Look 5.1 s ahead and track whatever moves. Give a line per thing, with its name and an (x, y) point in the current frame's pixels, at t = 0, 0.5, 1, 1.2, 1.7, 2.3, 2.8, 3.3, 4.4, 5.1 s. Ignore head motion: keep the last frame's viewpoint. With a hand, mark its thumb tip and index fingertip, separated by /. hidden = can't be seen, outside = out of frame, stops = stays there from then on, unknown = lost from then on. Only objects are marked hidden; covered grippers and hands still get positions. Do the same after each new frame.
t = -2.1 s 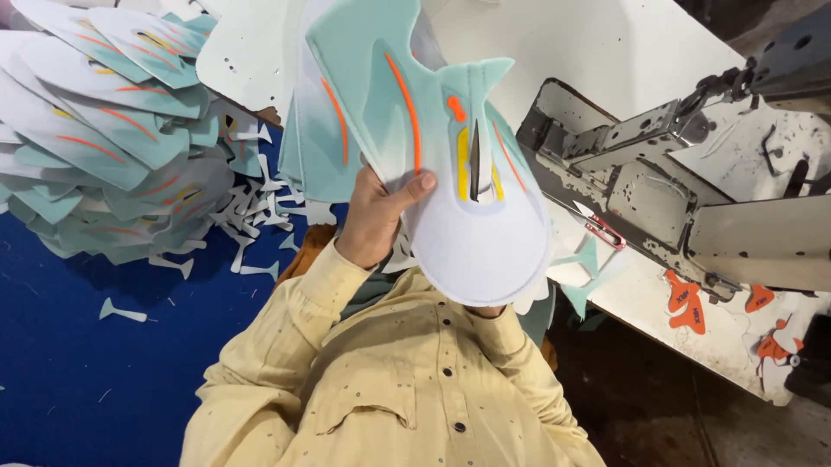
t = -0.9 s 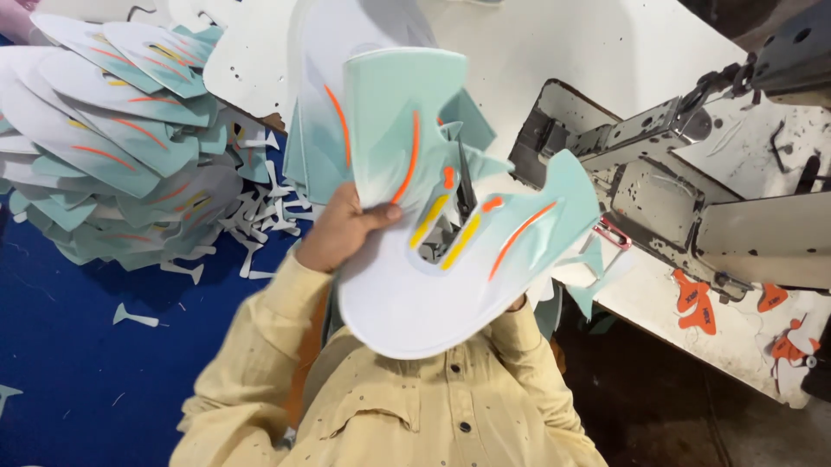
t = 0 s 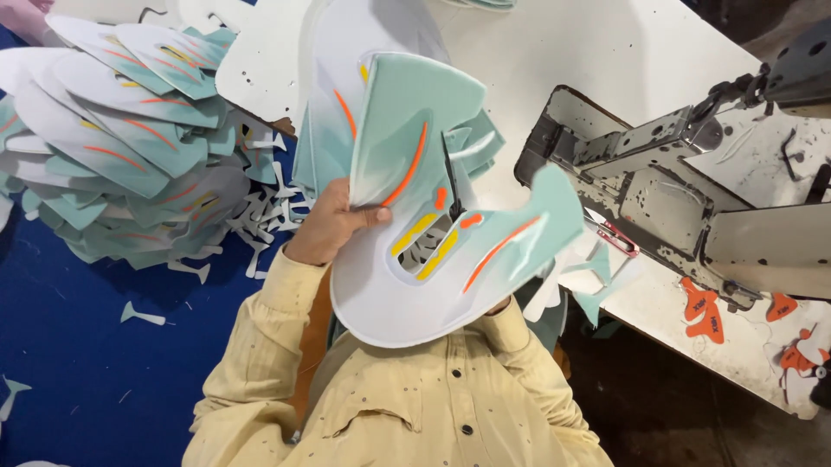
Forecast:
black metal scissors: (454, 201) (463, 212) (482, 231) (497, 231) (471, 252) (480, 294) (478, 217) (471, 221) (471, 236) (467, 236)
white and mint shoe upper: (422, 246) (70, 48) (133, 101) stops
white and mint shoe upper: (353, 71) (353, 71) (353, 71) (361, 122) (390, 168) (463, 152) (443, 163) (453, 170) (447, 194) (425, 214)
left hand: (392, 218)/(402, 191) (145, 125)/(119, 97) (355, 145)/(295, 112) (371, 135)/(311, 92) (353, 171)/(348, 145) (388, 183)/(379, 157) (402, 193)/(404, 172) (394, 183)/(387, 150) (405, 185)/(399, 135) (417, 157)/(408, 115)
right hand: (484, 250)/(453, 237) (451, 254)/(452, 262) (466, 274)/(467, 285) (474, 271)/(472, 278) (462, 283)/(462, 283) (463, 295)/(454, 267) (465, 276)/(463, 260) (463, 279)/(458, 276) (458, 280)/(462, 285) (458, 277)/(452, 288)

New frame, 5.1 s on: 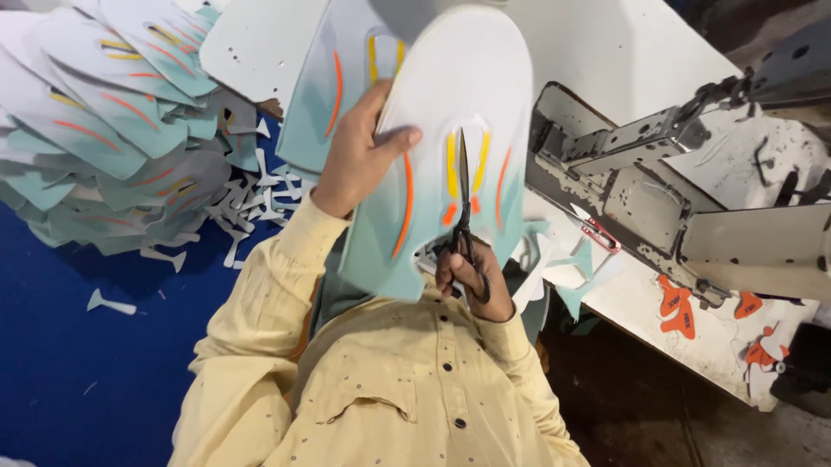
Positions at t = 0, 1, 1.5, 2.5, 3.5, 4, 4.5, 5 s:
black metal scissors: (465, 218) (467, 213) (479, 157) (482, 164) (476, 173) (481, 176) (473, 182) (475, 189)
white and mint shoe upper: (461, 162) (467, 190) (492, 188) (517, 174) (496, 155) (488, 155) (483, 167) (478, 184)
left hand: (422, 133)/(413, 89) (423, 175)/(421, 125) (426, 177)/(422, 132) (428, 184)/(421, 137) (439, 183)/(437, 143) (440, 175)/(438, 149) (440, 183)/(442, 163) (433, 195)/(443, 184)
right hand: (456, 258)/(448, 270) (443, 257)/(441, 259) (453, 250)/(455, 225) (449, 263)/(442, 254) (461, 230)/(452, 218) (481, 255)/(475, 245) (481, 263)/(476, 255) (478, 273)/(475, 266)

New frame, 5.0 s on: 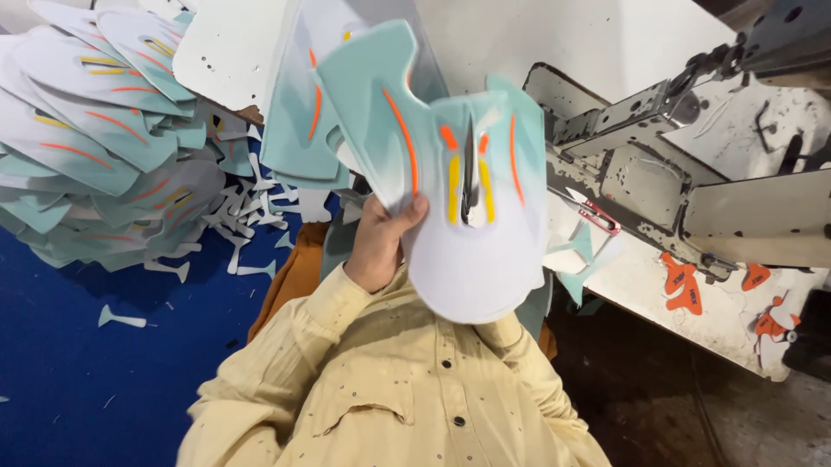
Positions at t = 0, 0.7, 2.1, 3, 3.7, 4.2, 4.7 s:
black metal scissors: (470, 188) (471, 179) (486, 208) (457, 190) (462, 211) (461, 221) (461, 226)
white and mint shoe upper: (461, 192) (434, 229) (148, 53) stops
white and mint shoe upper: (305, 91) (305, 91) (382, 119) (387, 122) (408, 141) (427, 156) (438, 163)
left hand: (419, 203)/(430, 190) (397, 202)/(407, 175) (344, 143)/(297, 120) (384, 190)/(379, 163) (394, 199)/(394, 176) stops
right hand: (478, 273)/(475, 265) (453, 254)/(453, 249) (461, 243)/(461, 255) (441, 267)/(434, 244) (448, 249)/(443, 258) (454, 269)/(446, 264) (452, 270)/(450, 272)

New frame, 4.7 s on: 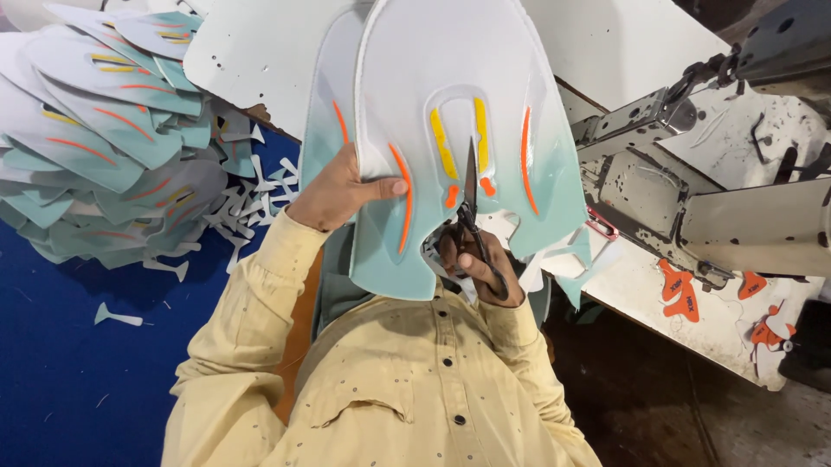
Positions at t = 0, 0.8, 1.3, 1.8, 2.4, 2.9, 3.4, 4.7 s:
black metal scissors: (467, 215) (446, 208) (447, 219) (453, 219) (460, 210) (465, 186) (469, 158) (467, 186)
white and mint shoe upper: (460, 137) (436, 138) (445, 164) (449, 166) (450, 183) (456, 193) (466, 185) (489, 193)
left hand: (404, 186)/(404, 166) (392, 145)/(384, 106) (402, 154)/(393, 108) (407, 159)/(397, 103) (413, 154)/(409, 113) (414, 168)/(415, 129) (407, 162)/(406, 125) (418, 211)/(414, 171)
right hand: (459, 257)/(456, 261) (440, 253)/(443, 264) (448, 268)/(419, 250) (443, 257)/(438, 262) (442, 258)/(435, 252) (446, 252)/(451, 234) (454, 234)/(464, 204) (490, 236)/(499, 211)

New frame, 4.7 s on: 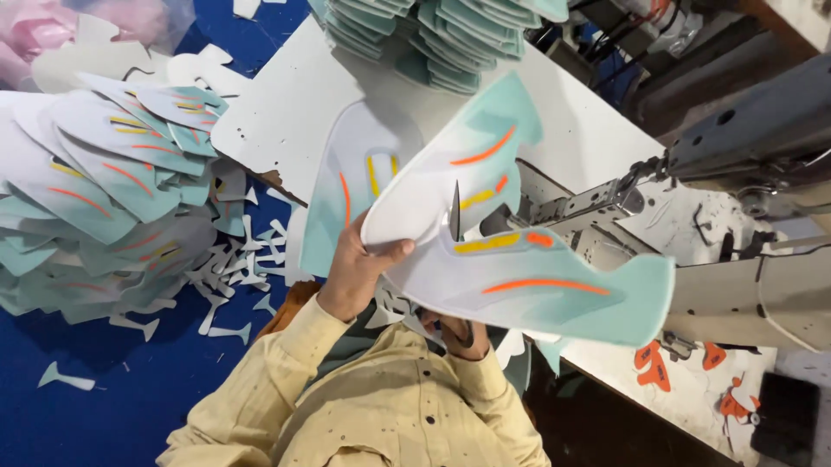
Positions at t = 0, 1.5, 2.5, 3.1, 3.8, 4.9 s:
black metal scissors: (456, 221) (470, 196) (466, 213) (470, 223) (453, 218) (463, 226)
white and mint shoe upper: (478, 227) (471, 181) (462, 209) (456, 238) (423, 254) (102, 92)
white and mint shoe upper: (370, 169) (370, 169) (370, 169) (370, 169) (370, 169) (393, 129)
left hand: (413, 242)/(409, 206) (425, 191)/(425, 167) (424, 216)/(427, 201) (423, 218)/(428, 205) (398, 218)/(405, 181) (353, 169)/(320, 139)
right hand: (478, 268)/(485, 244) (472, 284)/(480, 259) (469, 294)/(477, 268) (465, 298)/(473, 271) (444, 271)/(455, 241) (445, 259)/(444, 270)

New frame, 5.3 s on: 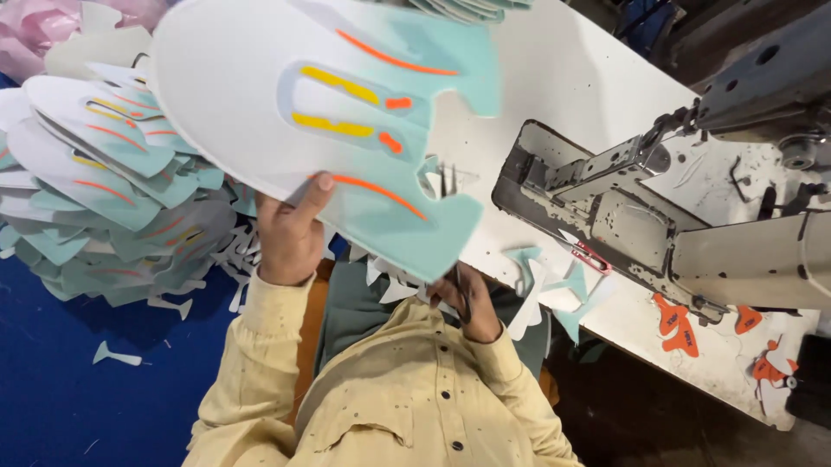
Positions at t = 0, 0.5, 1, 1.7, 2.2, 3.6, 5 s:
black metal scissors: (457, 270) (462, 215) (457, 235) (448, 239) (460, 240) (454, 246) (454, 251)
white and mint shoe upper: (335, 109) (397, 148) (405, 149) (398, 155) (411, 166) (443, 178) (446, 216)
left hand: (331, 187)/(328, 173) (374, 205)/(374, 191) (373, 200)/(374, 186) (367, 201)/(366, 198) (381, 214)/(383, 205) (390, 184)/(391, 156) (411, 190)/(407, 160)
right hand: (442, 280)/(435, 280) (446, 308)/(434, 287) (450, 290)/(445, 277) (446, 297)/(446, 278) (454, 299)/(455, 295) (444, 292)/(444, 293) (440, 291)/(428, 284)

